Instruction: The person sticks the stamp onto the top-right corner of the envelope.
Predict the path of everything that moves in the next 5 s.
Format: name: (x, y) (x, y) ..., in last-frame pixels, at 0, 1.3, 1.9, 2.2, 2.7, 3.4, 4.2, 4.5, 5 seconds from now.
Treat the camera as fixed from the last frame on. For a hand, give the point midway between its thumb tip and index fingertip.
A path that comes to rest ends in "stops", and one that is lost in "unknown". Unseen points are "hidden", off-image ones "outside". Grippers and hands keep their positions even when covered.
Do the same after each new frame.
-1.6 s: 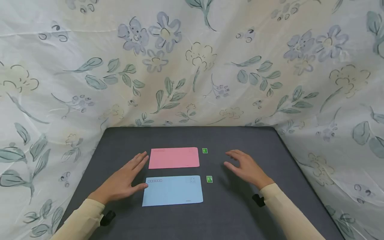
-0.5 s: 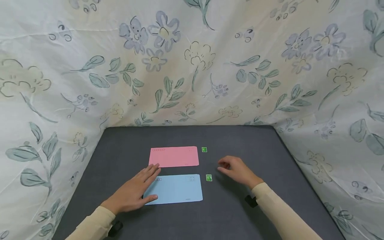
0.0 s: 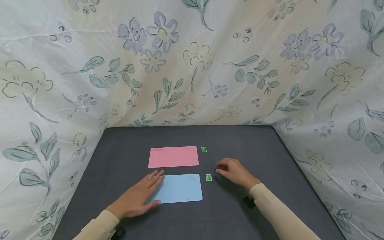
left hand: (163, 189) (168, 200) (170, 201) unknown
right hand: (217, 170) (212, 176) stops

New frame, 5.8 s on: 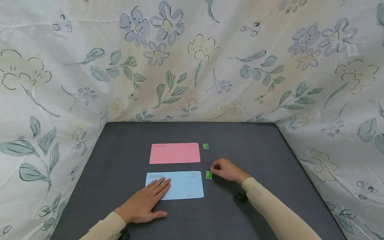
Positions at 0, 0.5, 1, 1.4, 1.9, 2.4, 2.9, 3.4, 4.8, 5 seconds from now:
green postage stamp: (209, 175) (207, 175) (204, 175) (202, 175) (199, 175) (197, 176) (195, 175) (193, 174) stops
right hand: (213, 173) (211, 173) (207, 173) (205, 172) (203, 172) (201, 174) (198, 173) (196, 172) stops

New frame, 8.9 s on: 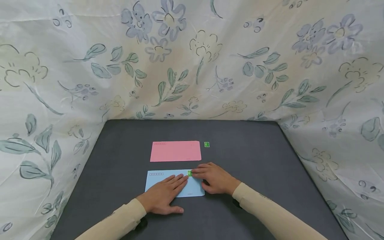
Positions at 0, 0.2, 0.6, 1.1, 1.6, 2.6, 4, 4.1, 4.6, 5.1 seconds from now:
right hand: (197, 179) (196, 178) (196, 178) (196, 178) (196, 178) (198, 174) (203, 163) (202, 163) (201, 160) (203, 159)

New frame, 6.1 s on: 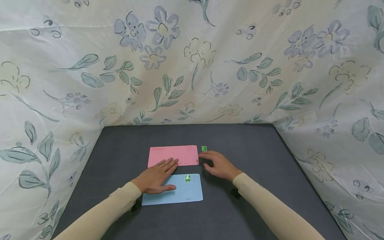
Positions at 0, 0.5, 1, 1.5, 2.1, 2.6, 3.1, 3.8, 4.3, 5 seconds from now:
right hand: (203, 161) (202, 160) (203, 159) (203, 158) (202, 157) (203, 157) (205, 155) (205, 154) (207, 154) (209, 152)

